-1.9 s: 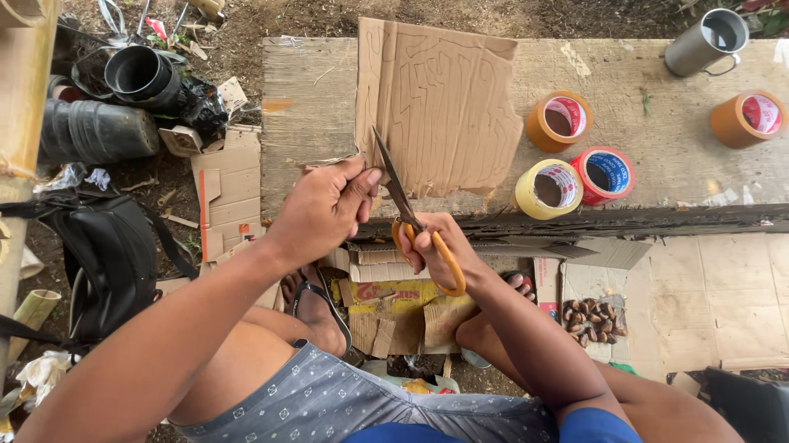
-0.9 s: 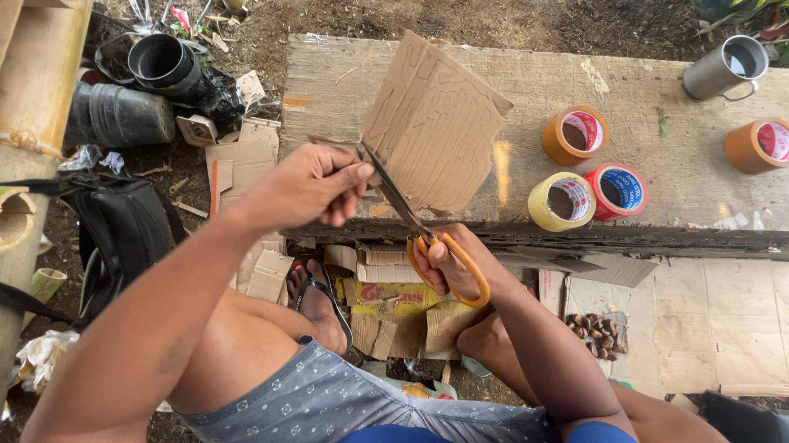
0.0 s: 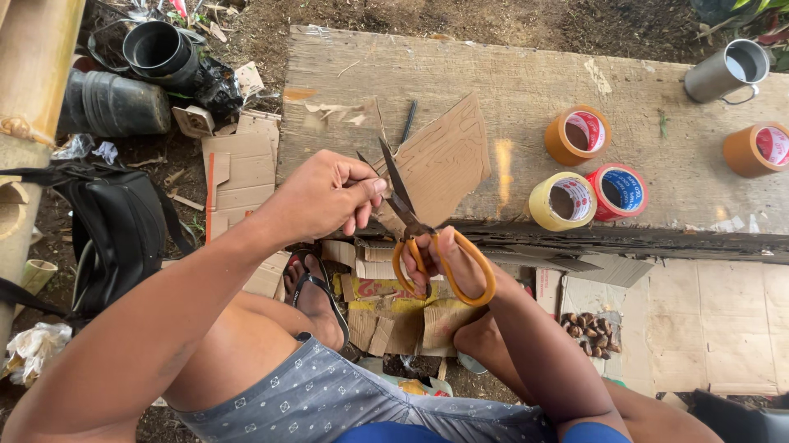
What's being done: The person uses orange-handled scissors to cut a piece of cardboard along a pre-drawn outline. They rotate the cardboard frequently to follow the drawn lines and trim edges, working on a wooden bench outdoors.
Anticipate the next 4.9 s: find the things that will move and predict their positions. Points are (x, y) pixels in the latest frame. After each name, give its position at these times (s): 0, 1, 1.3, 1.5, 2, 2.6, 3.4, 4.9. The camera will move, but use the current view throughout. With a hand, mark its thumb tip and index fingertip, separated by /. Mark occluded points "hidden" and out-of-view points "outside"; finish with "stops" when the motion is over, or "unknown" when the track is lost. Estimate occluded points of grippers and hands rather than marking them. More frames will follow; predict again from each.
orange-handled scissors: (414, 228) (405, 270) (409, 267) (407, 267) (418, 229) (427, 221) (405, 249) (412, 233)
cardboard piece with drawn outlines: (434, 162) (413, 210) (401, 200) (390, 200) (382, 114) (409, 98) (406, 157) (412, 130)
left hand: (383, 184)/(375, 211) (401, 206)/(383, 139) (367, 165)/(377, 133) (344, 162)/(354, 135) (325, 137)/(333, 114) (360, 140)/(354, 104) (344, 144)/(337, 148) (317, 107)/(319, 99)
right hand: (453, 230)/(415, 272) (401, 293)/(438, 289) (410, 288)/(436, 289) (406, 287)/(438, 281) (447, 247)/(434, 269) (462, 242)/(424, 263) (414, 271)/(434, 281) (415, 252)/(428, 270)

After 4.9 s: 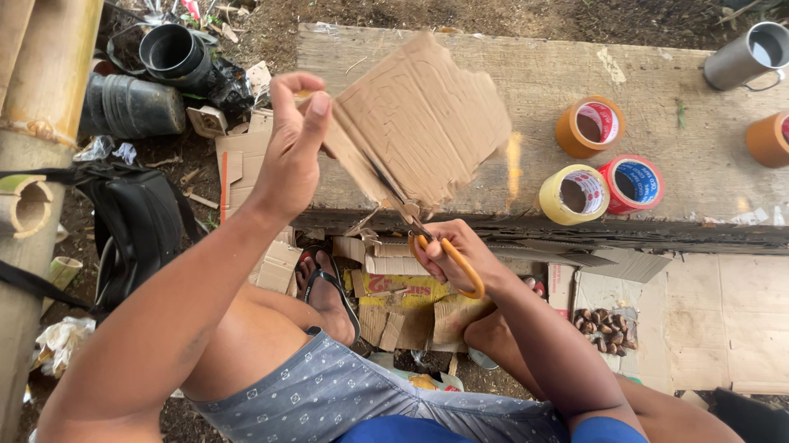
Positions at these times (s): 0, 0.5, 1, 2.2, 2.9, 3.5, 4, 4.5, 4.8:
orange-handled scissors: (418, 226) (441, 209) (432, 207) (432, 215) (428, 214) (428, 211) (440, 210) (428, 224) (429, 224)
cardboard piece with drawn outlines: (417, 123) (494, 107) (491, 129) (439, 142) (486, 148) (463, 143) (490, 147) (450, 185) (439, 190)
left hand: (322, 102)/(325, 95) (422, 194)/(423, 207) (419, 159)/(412, 163) (378, 159)/(365, 166) (404, 159)/(403, 166) (399, 151)/(398, 150) (404, 164)/(402, 167) (384, 180)/(380, 182) (385, 177)/(378, 173)
right hand: (421, 245)/(435, 264) (424, 226)/(438, 230) (453, 219)/(417, 247) (482, 210)/(417, 266) (433, 235)/(418, 250) (465, 226)/(407, 253) (460, 224)/(436, 250) (447, 242)/(434, 258) (435, 233)/(444, 259)

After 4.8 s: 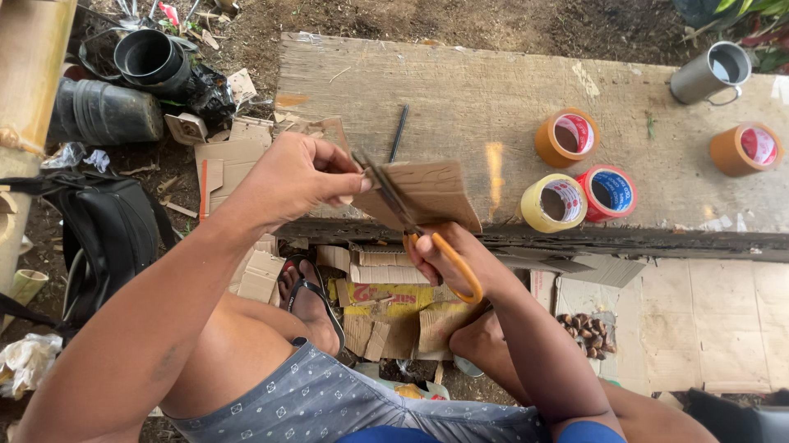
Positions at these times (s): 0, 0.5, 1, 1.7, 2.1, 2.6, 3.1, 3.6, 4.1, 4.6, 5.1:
cardboard piece with drawn outlines: (420, 194) (436, 186) (418, 186) (414, 188) (415, 191) (412, 196) (426, 198) (433, 150) (423, 168) (422, 161) (412, 149)
left hand: (367, 183)/(360, 179) (384, 165)/(389, 174) (372, 178)/(370, 179) (373, 179)/(374, 181) (372, 185)/(375, 181) (351, 145)/(333, 136) (369, 180)/(369, 174) (380, 197)/(374, 196) (378, 202)/(379, 216) (379, 199)/(375, 208) (340, 146)/(345, 134)
right hand: (416, 237)/(427, 263) (435, 234)/(418, 259) (440, 249)/(429, 261) (440, 243)/(426, 259) (436, 241)/(436, 259) (422, 240)/(438, 262) (442, 241)/(432, 260) (438, 246)/(426, 262) (432, 259)/(425, 274) (418, 242)/(422, 267) (395, 264)/(430, 265)

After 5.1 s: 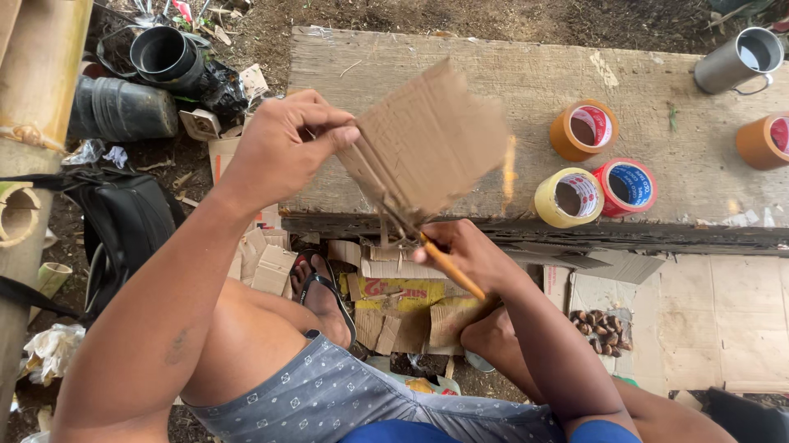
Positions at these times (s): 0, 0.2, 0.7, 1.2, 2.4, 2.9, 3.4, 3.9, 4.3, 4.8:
orange-handled scissors: (417, 236) (416, 230) (416, 229) (417, 233) (428, 238) (428, 222) (424, 235) (439, 221) (502, 185) (441, 229)
cardboard piece with drawn outlines: (427, 140) (427, 125) (427, 120) (425, 129) (461, 152) (461, 112) (427, 127) (402, 96) (279, 11) (383, 45)
left hand: (354, 136)/(358, 123) (343, 125)/(350, 110) (339, 121)/(346, 108) (340, 128)/(345, 118) (360, 143)/(368, 131) (360, 132)/(369, 116) (359, 134)/(359, 106) (347, 133)/(351, 109) (293, 88)/(286, 59) (363, 160)/(361, 123)
right hand: (405, 258)/(441, 259) (422, 237)/(439, 265) (431, 237)/(432, 265) (416, 247)/(438, 265) (421, 259)/(447, 265) (430, 234)/(444, 263) (423, 260)/(447, 264) (468, 247)/(460, 256) (519, 219)/(477, 212) (492, 266)/(444, 264)

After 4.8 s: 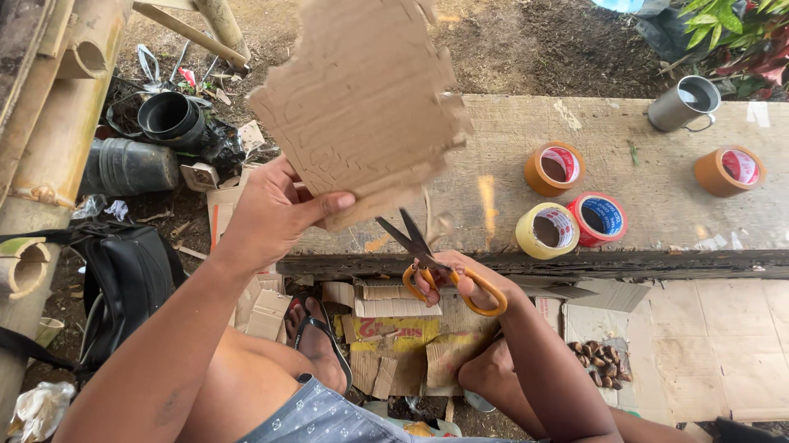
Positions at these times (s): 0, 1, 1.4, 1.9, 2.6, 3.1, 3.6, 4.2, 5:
orange-handled scissors: (425, 258) (421, 271) (430, 243) (449, 241) (445, 238) (450, 241) (448, 236) (425, 259) (430, 258)
cardboard piece with drawn outlines: (362, 103) (421, 179) (384, 120) (364, 153) (356, 156) (358, 155) (369, 135) (436, 138) (460, 151)
left hand: (349, 199)/(347, 167) (382, 239)/(349, 196) (392, 222)/(399, 211) (427, 244)/(424, 256) (426, 250)/(424, 269) (422, 249)/(427, 252) (407, 244)/(413, 246) (350, 176)/(324, 174) (376, 202)/(374, 203)
right hand: (472, 289)/(431, 292) (445, 285)/(426, 304) (468, 273)/(419, 281) (490, 262)/(420, 278) (483, 267)/(425, 278) (493, 272)/(425, 279) (489, 272)/(432, 279) (457, 294)/(428, 297) (410, 285)/(420, 281)

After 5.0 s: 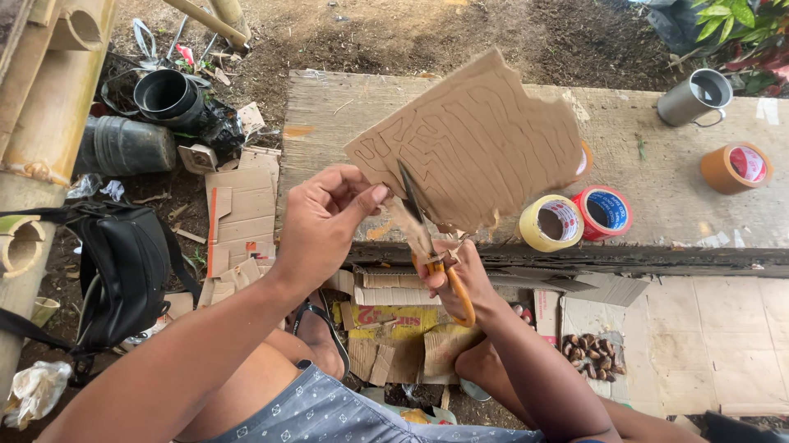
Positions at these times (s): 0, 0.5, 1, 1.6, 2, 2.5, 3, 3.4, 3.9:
orange-handled scissors: (434, 251) (432, 253) (415, 274) (437, 258) (428, 255) (417, 247) stops
cardboard piece with drawn outlines: (471, 143) (472, 170) (397, 120) (403, 155) (431, 186) (441, 185) (442, 178) (454, 185) (454, 181)
left hand: (382, 193)/(380, 193) (373, 184)/(363, 160) (311, 132)/(287, 119) (330, 146)/(316, 133) (358, 174)/(348, 169) (371, 193)/(363, 196) (376, 192)/(369, 193) (389, 194)/(379, 174) (389, 194)/(374, 158)
right hand: (414, 279)/(424, 275) (437, 276)/(430, 280) (447, 287)/(437, 314) (488, 286)/(456, 303) (467, 281)/(451, 299) (444, 271)/(427, 291) (443, 266)/(432, 291) (424, 266)/(414, 286) (434, 271)/(411, 286)

